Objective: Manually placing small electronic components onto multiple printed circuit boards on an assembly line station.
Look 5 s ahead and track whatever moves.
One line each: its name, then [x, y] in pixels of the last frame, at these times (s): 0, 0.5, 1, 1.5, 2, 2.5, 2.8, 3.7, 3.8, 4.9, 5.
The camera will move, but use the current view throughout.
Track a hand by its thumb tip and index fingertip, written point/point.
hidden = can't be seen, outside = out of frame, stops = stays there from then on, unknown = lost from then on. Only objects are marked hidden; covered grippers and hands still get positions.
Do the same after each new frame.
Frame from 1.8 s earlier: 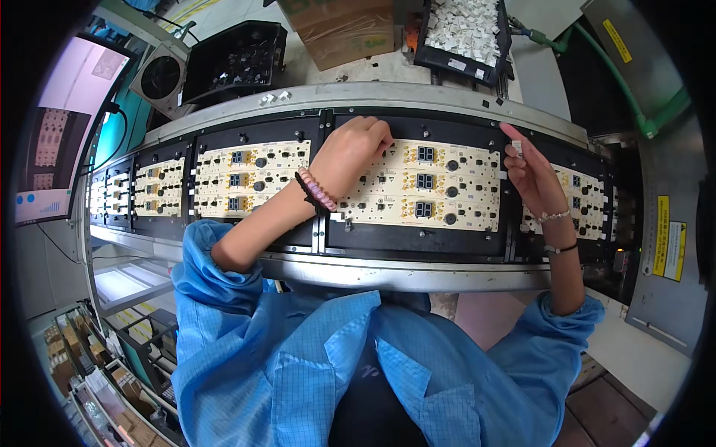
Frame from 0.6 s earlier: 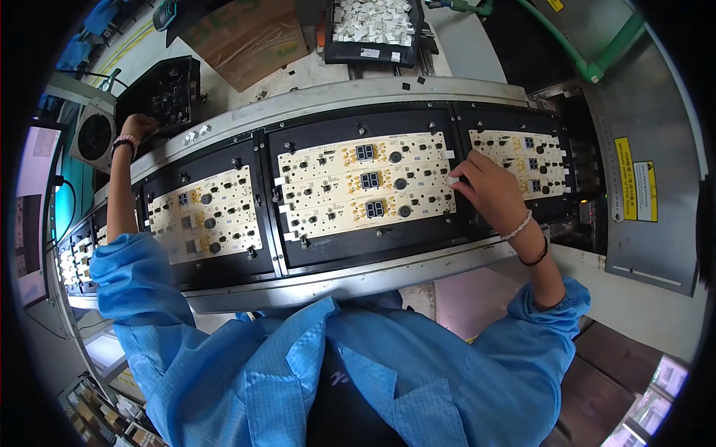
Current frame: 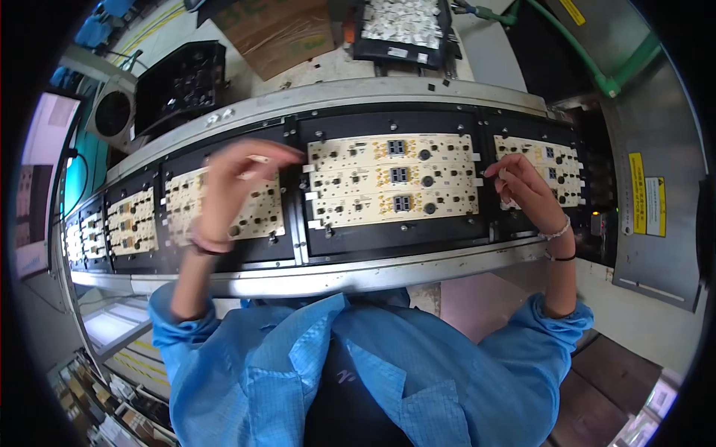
small white connector: [502, 179] [506, 196] [508, 184] [509, 188] [514, 192] [513, 203] [517, 204] [516, 217] [516, 217] hidden hidden
small black component: [303, 159] [366, 154] [374, 153] [372, 149] [397, 149] [397, 149] [397, 149] [397, 149] [397, 149] hidden hidden
small black component: hidden hidden hidden hidden hidden hidden [187, 73] [412, 186] [418, 186] [445, 179] [445, 179]
left hand: [276, 164]/[288, 154] [360, 171]/[375, 151] [363, 171]/[378, 151] [365, 173]/[383, 155] [181, 100]/[184, 100] [172, 89]/[171, 86] [180, 75]/[180, 68] [410, 202]/[409, 198] [411, 204]/[411, 199] [407, 195]/[393, 153] [400, 199]/[394, 154]
right hand: [507, 173]/[498, 166] [506, 179]/[495, 184] [513, 172]/[504, 179] [517, 179]/[506, 181] [514, 196]/[519, 185] [516, 206]/[517, 196] [519, 209]/[519, 199] [535, 215]/[536, 199] [535, 212]/[535, 198] [533, 184]/[523, 154] [533, 189]/[525, 160]

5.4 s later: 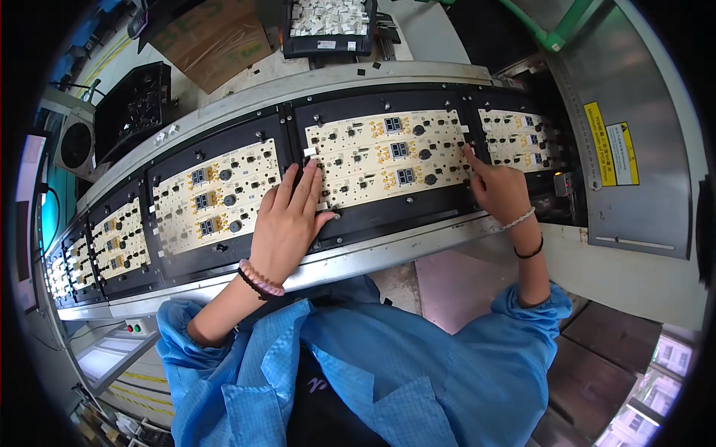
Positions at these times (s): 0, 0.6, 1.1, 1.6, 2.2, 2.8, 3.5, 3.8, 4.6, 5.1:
small white connector: hidden hidden hidden hidden [325, 136] [351, 133] [349, 152] [353, 151] [382, 151] [382, 151]
small black component: hidden hidden hidden hidden hidden [114, 139] [165, 172] [179, 179] [205, 174] [213, 172]
left hand: [330, 214]/[315, 170] [382, 226]/[375, 170] [404, 227]/[405, 188] [168, 156]/[166, 148] [126, 146]/[124, 143] [102, 146]/[103, 142] [144, 181]/[148, 174] [154, 188]/[158, 178] [182, 183]/[180, 182] [187, 180]/[185, 179]
right hand: [480, 173]/[463, 145] [477, 178]/[465, 148] [409, 154]/[390, 137] [386, 110]/[373, 94] [227, 151]/[222, 165] [288, 143]/[283, 138] [300, 161]/[292, 151] [299, 161]/[295, 154] [288, 130]/[292, 125] [293, 18]/[291, 7]

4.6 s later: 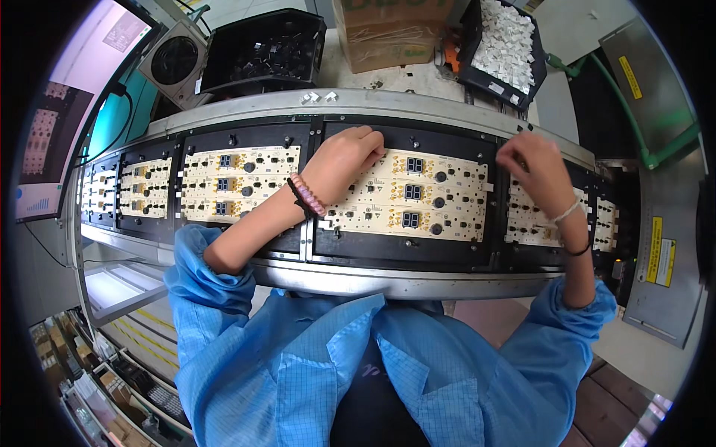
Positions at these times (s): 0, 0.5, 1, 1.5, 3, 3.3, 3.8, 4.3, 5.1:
small white connector: hidden hidden [503, 50] [547, 70] [534, 218] [538, 221] [544, 226] stops
small black component: [380, 152] [391, 154] [388, 166] [388, 166] hidden hidden hidden hidden hidden
small black component: hidden hidden hidden hidden [427, 159] [425, 169] [423, 183] [428, 188] [428, 188]
left hand: [377, 153]/[374, 151] [385, 154]/[383, 151] [270, 61]/[271, 58] [252, 75]/[253, 67] [450, 165]/[464, 158] [437, 177]/[449, 171] [441, 184]/[446, 173] [294, 44]/[295, 38] [271, 49]/[280, 40]
right hand: [505, 161]/[510, 159] [494, 51]/[494, 39] [499, 51]/[504, 42] [554, 69]/[538, 55] [531, 221]/[537, 215] [520, 240]/[527, 217] [550, 225]/[545, 219] [565, 219]/[557, 211] [549, 230]/[544, 214]

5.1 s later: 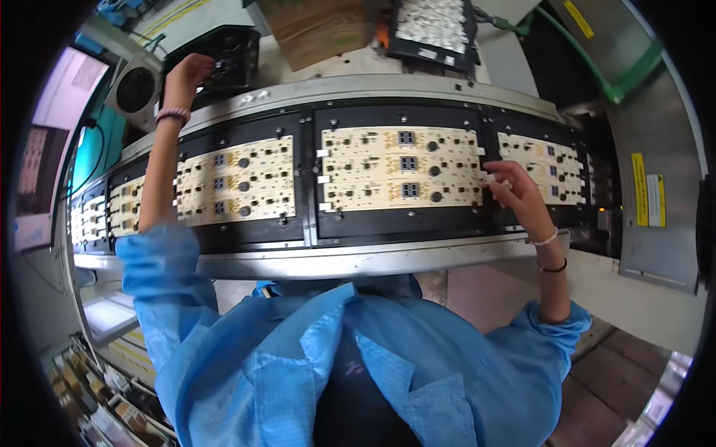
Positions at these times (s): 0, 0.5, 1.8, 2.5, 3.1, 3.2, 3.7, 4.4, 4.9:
small white connector: [490, 178] [488, 194] [491, 207] hidden hidden hidden hidden hidden hidden
small black component: [210, 69] [338, 162] hidden hidden hidden hidden hidden hidden hidden
left hand: [203, 71]/[210, 60] [322, 159]/[330, 151] [380, 188]/[389, 176] [407, 203]/[385, 157] [406, 208]/[383, 159] [405, 201]/[388, 154] [410, 174]/[402, 133] [422, 191]/[415, 145] [415, 204]/[415, 159]
right hand: [494, 184]/[487, 168] [496, 198]/[496, 189] [511, 195]/[502, 181] [531, 194]/[527, 169] [535, 195]/[530, 174] [539, 194]/[533, 174] [530, 172]/[524, 152] [544, 181]/[538, 160] [542, 195]/[536, 173]

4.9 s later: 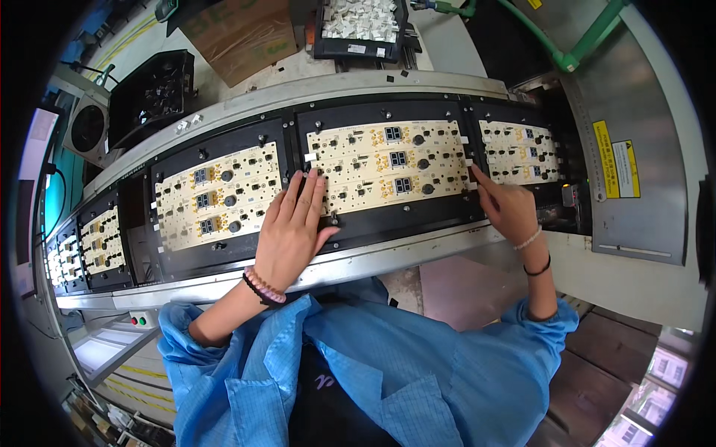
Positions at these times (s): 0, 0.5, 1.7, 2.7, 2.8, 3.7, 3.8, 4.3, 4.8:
small white connector: hidden hidden [421, 150] [299, 167] [296, 167] [320, 161] [321, 162] [334, 161] [334, 161]
small black component: hidden hidden hidden [158, 110] [151, 109] [240, 159] [246, 158] [249, 163] [253, 167]
left hand: [330, 224]/[320, 177] [341, 238]/[333, 202] [331, 218]/[323, 184] [145, 119]/[144, 116] [138, 119]/[137, 114] [200, 177]/[197, 170] [206, 174]/[205, 168] [207, 178]/[207, 175] [149, 123]/[151, 121]
right hand: [484, 190]/[474, 167] [473, 181]/[463, 162] [422, 147]/[412, 137] [311, 169]/[312, 156] [310, 167]/[311, 157] [331, 160]/[330, 157] [331, 159]/[331, 158] [346, 60]/[347, 58] [359, 30]/[356, 17]

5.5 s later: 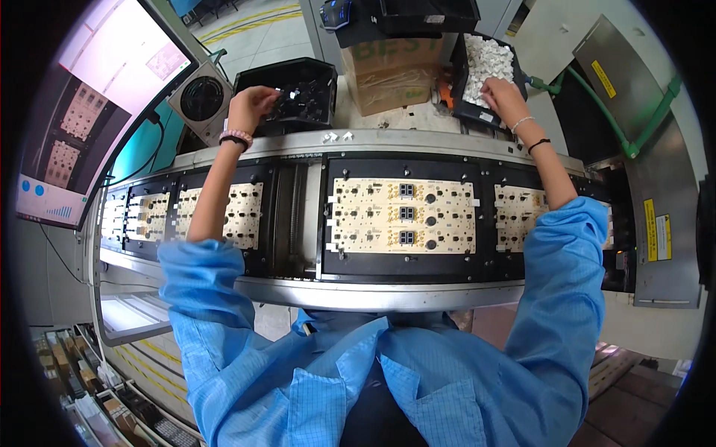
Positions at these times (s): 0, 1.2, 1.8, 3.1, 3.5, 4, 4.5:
small white connector: hidden [491, 128] [486, 218] [501, 226] stops
small white connector: hidden hidden hidden hidden [501, 96] [509, 180] [509, 216]
small black component: [276, 95] [387, 198] [397, 209] [397, 209] [397, 209] hidden hidden
small black component: hidden hidden hidden [360, 213] [394, 240] hidden hidden
left hand: [273, 96]/[275, 95] [372, 203]/[385, 194] [275, 110]/[277, 105] [349, 217]/[355, 208] [386, 243]/[387, 235] [407, 230]/[408, 225] [404, 239]/[412, 229]
right hand: [487, 93]/[488, 89] [494, 131]/[489, 122] [488, 224]/[482, 200] [497, 94]/[492, 89] [500, 97]/[493, 91] [509, 181]/[502, 172] [511, 222]/[512, 214]

